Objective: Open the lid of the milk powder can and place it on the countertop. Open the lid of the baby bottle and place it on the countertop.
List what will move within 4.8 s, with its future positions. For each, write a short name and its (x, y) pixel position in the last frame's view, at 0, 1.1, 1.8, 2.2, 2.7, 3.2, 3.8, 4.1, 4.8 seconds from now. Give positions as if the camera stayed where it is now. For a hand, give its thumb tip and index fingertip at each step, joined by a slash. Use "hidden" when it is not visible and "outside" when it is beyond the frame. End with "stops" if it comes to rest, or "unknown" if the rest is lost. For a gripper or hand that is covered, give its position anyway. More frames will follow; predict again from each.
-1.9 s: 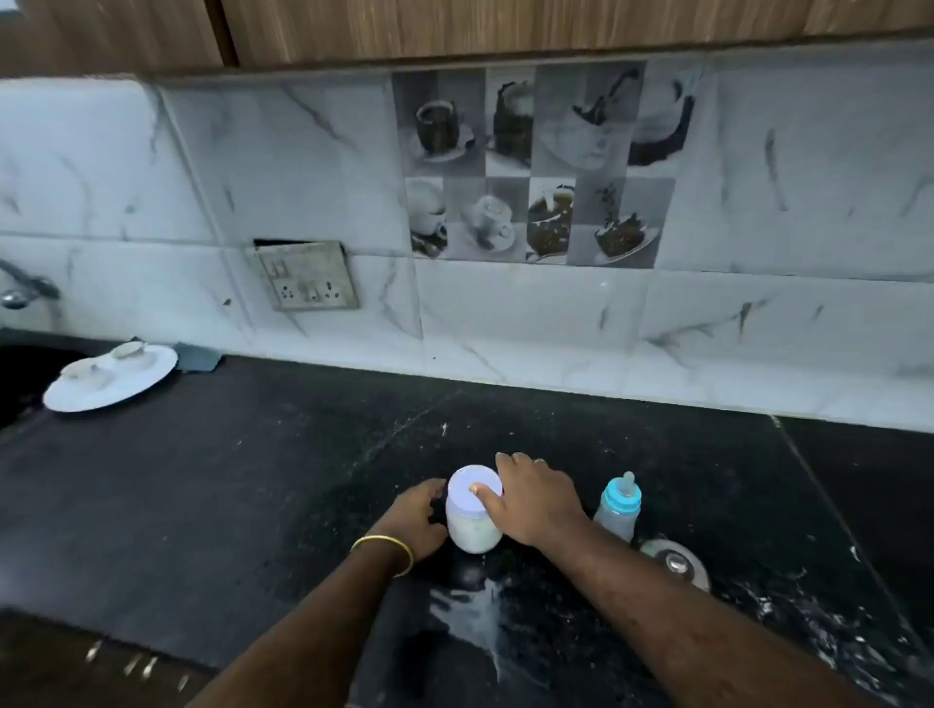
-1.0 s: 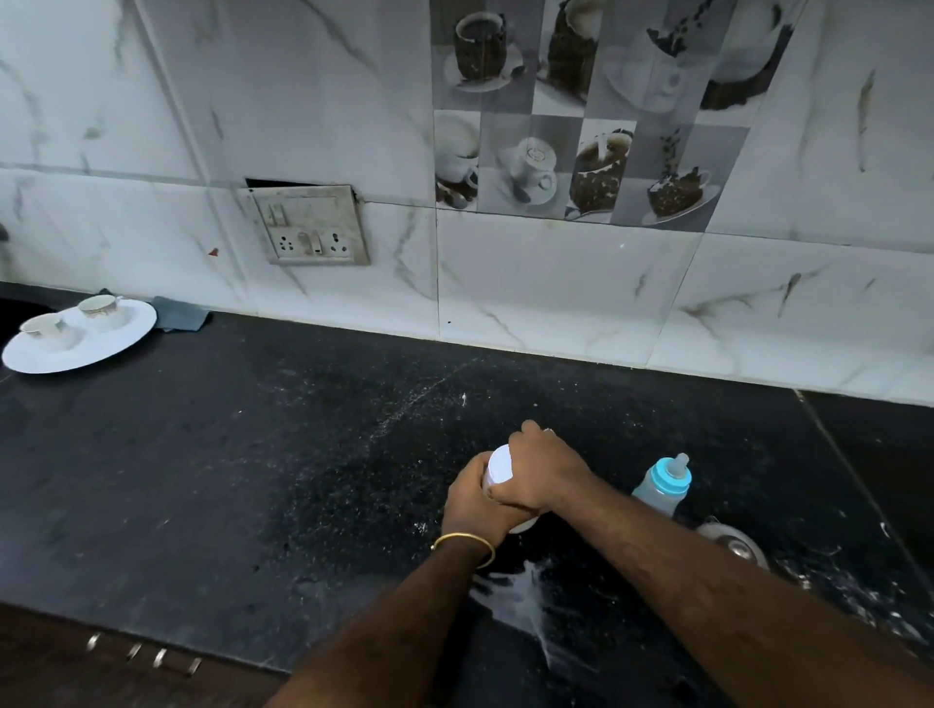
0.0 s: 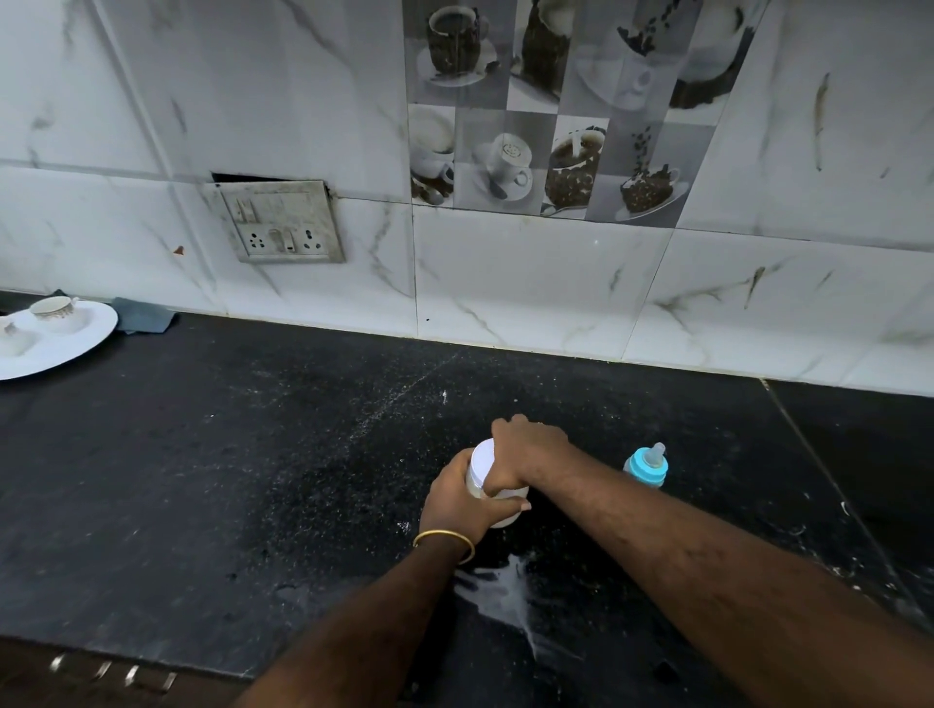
round lavender lid: (486, 460) (554, 522) (436, 576) (443, 573) stops
translucent baby bottle: (639, 480) (639, 480) (639, 480) (639, 480) (631, 496) (613, 484) (589, 495) (597, 503) (607, 495)
blue bottle cap with teat: (649, 464) (649, 464) (649, 464) (649, 464) (648, 461) (637, 449) (609, 468) (606, 474) (629, 466)
left hand: (531, 508)/(495, 458) (509, 538)/(469, 446) (435, 515)/(445, 470) (517, 449)/(496, 399) (625, 504)/(610, 461) (666, 503)/(634, 463) (628, 514)/(603, 476) (634, 525)/(604, 484) (657, 521)/(620, 477)
right hand: (491, 493)/(497, 440) (541, 562)/(562, 492) (427, 616)/(441, 537) (544, 500)/(555, 464) (631, 482)/(656, 469) (613, 460)/(645, 456) (620, 504)/(584, 460) (610, 506)/(585, 473) (623, 494)/(617, 463)

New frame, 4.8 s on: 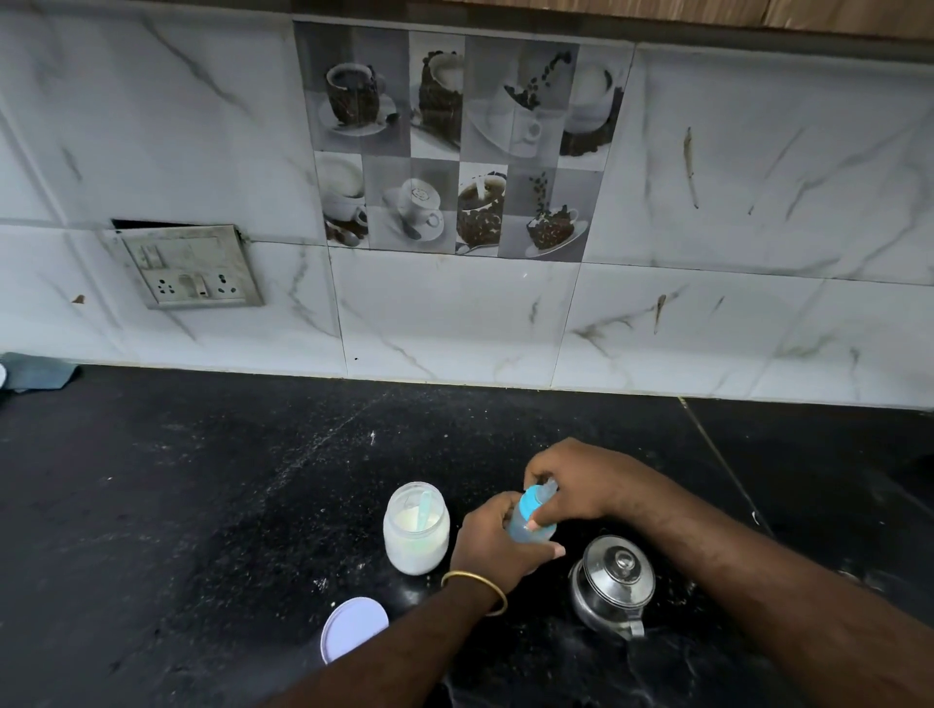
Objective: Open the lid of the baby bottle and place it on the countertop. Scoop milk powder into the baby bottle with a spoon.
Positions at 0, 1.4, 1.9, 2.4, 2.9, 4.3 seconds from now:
translucent baby bottle: (528, 530) (482, 567) (453, 569) (399, 561) (337, 528) (345, 520)
blue bottle cap with teat: (537, 501) (538, 527) (521, 523) stops
left hand: (567, 555)/(536, 511) (519, 598)/(484, 557) (488, 601)/(456, 557) (431, 592)/(402, 556) (375, 541)/(341, 515) (379, 539)/(346, 509)
right hand: (531, 531)/(528, 498) (560, 536)/(514, 516) (439, 496)/(429, 489) (424, 500)/(423, 493) (414, 520)/(420, 512) (398, 525)/(419, 527)

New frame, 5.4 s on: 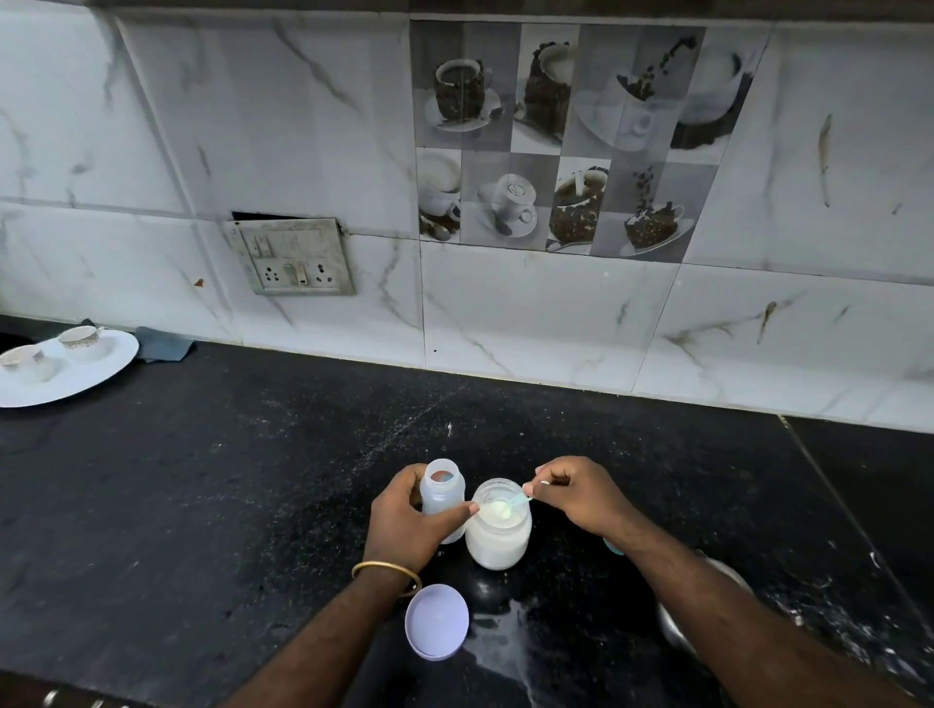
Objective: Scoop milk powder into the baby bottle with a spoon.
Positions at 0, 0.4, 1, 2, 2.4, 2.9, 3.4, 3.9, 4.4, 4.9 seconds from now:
translucent baby bottle: (442, 495) (443, 497) (442, 493) (526, 446) (539, 450) (539, 455) (533, 458) (526, 458) (490, 443) (465, 449)
small pale blue scoop: (514, 502) (514, 504) (517, 495) (564, 399) (560, 420) (557, 429) (551, 433) (545, 435) (550, 429) (500, 507)
left hand: (476, 512)/(446, 480) (476, 514)/(446, 483) (475, 510)/(445, 478) (558, 473)/(537, 430) (572, 473)/(547, 428) (572, 476)/(548, 435) (566, 479)/(543, 439) (560, 480)/(537, 437) (520, 468)/(497, 431) (496, 471)/(472, 435)
right hand: (526, 490)/(530, 494) (526, 491)/(530, 496) (535, 479)/(541, 497) (597, 390)/(594, 404) (588, 423)/(582, 424) (581, 437)/(582, 440) (575, 439)/(578, 445) (568, 444)/(570, 450) (582, 434)/(577, 444) (502, 509)/(506, 509)

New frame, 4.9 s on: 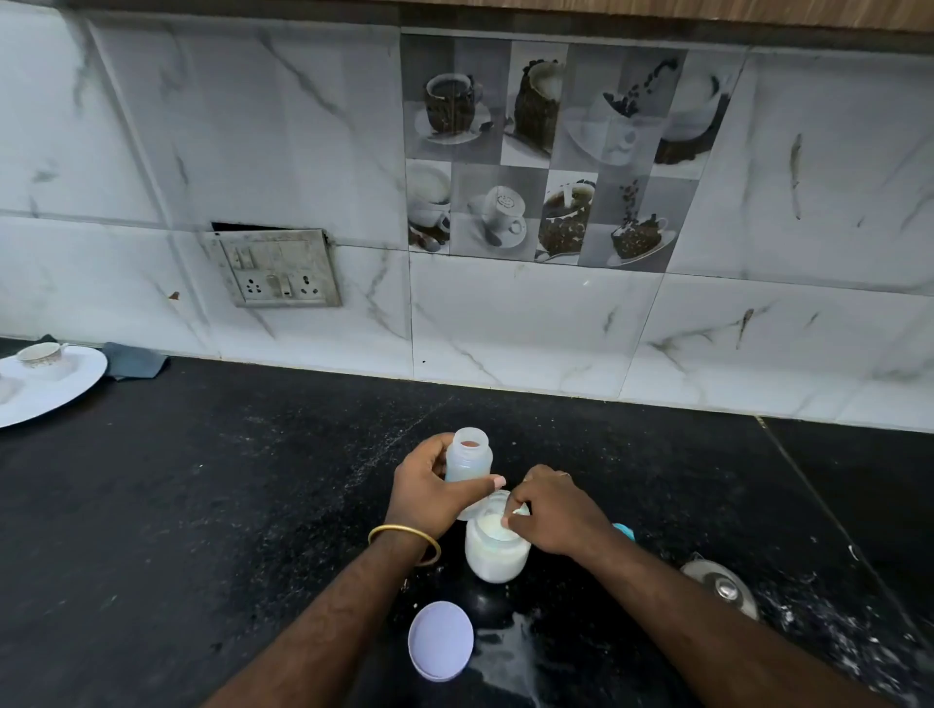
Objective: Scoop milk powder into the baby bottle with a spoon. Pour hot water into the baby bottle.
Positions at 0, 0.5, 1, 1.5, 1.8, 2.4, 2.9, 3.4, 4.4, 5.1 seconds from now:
translucent baby bottle: (468, 463) (584, 508) (601, 573) (604, 571) (601, 571) (604, 575) (619, 567) (609, 558) (600, 561) (601, 569)
small steel kettle: (719, 593) (719, 593) (719, 593) (719, 593) (719, 593) (719, 611) (708, 610) (689, 603) (679, 565) (683, 567)
left hand: (501, 484)/(475, 449) (615, 543)/(591, 492) (620, 607)/(611, 560) (646, 602)/(594, 539) (643, 599)/(597, 541) (632, 605)/(611, 561) (648, 602)/(627, 558) (633, 588)/(619, 541) (626, 591)/(610, 542) (626, 603)/(614, 554)
right hand: (505, 522)/(508, 522) (619, 519)/(600, 502) (737, 577)/(734, 550) (728, 670)/(747, 691) (730, 656)/(733, 674) (750, 631)/(735, 664) (749, 626)/(732, 657) (742, 600)/(732, 641) (697, 540)/(743, 591) (693, 541)/(749, 588)

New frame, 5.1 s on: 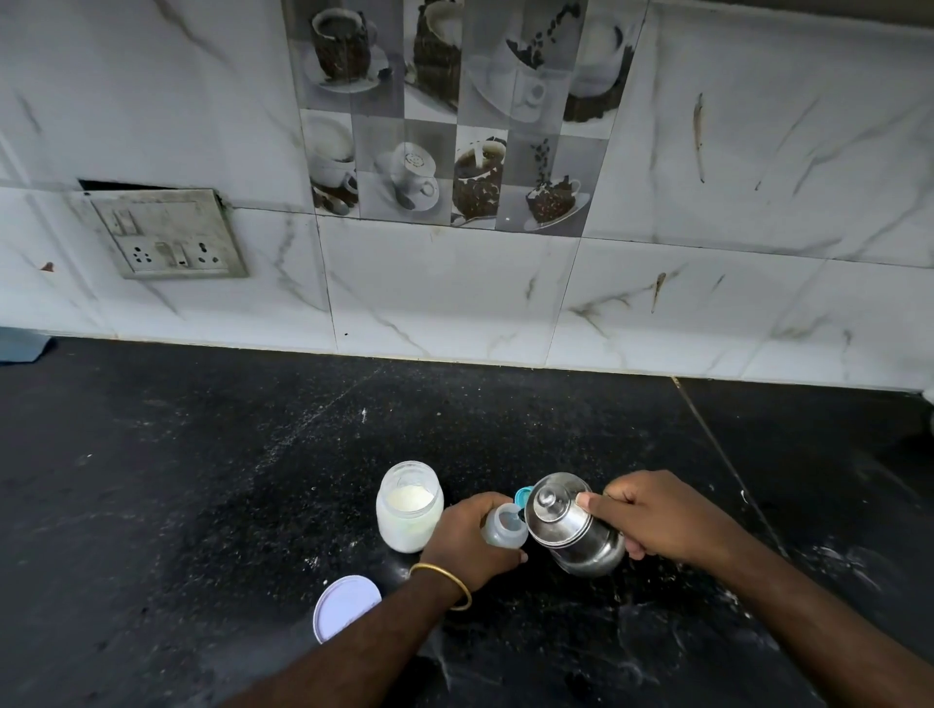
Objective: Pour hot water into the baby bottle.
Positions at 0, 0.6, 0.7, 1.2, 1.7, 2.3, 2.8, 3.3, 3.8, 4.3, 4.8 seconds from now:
left hand: (526, 560)/(518, 515) (524, 563)/(515, 521) (524, 564)/(515, 521) (523, 566)/(515, 520) (526, 571)/(516, 524) (529, 576)/(520, 530) stops
right hand: (581, 497)/(628, 537) (577, 495)/(633, 531) (578, 495)/(632, 525) (576, 496)/(631, 520) (573, 496)/(632, 523) (572, 493)/(632, 518) (572, 491)/(631, 518) (574, 492)/(636, 522) stops

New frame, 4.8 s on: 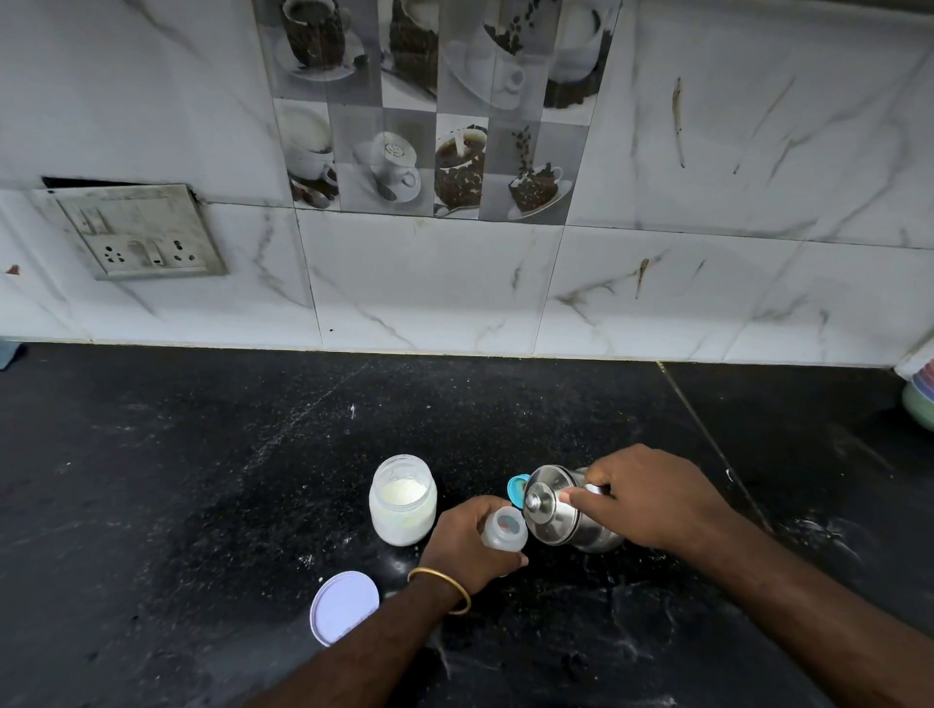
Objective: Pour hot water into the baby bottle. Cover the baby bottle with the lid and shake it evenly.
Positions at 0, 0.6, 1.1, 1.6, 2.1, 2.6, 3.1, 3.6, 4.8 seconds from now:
translucent baby bottle: (505, 533) (506, 535) (508, 534) (510, 530) (511, 529) (508, 523) (499, 506) (497, 516) (563, 520)
blue bottle cap with teat: (518, 489) (518, 489) (518, 489) (518, 489) (518, 489) (518, 495) (531, 461) (518, 486) (562, 481)
small steel kettle: (569, 508) (568, 511) (578, 529) (599, 535) stops
left hand: (527, 565)/(514, 520) (529, 566)/(517, 520) (529, 564)/(517, 522) (532, 557)/(513, 513) (544, 552)/(510, 515) (536, 548)/(510, 504) (528, 536)/(502, 489) (527, 538)/(505, 487) (598, 533)/(572, 482)
right hand: (561, 484)/(623, 508) (559, 485)/(620, 509) (596, 505)/(634, 548) (632, 525)/(648, 566) (640, 479)/(648, 487) (550, 510)/(503, 486) (537, 503)/(510, 451) (535, 499)/(485, 484) (597, 511)/(539, 452)

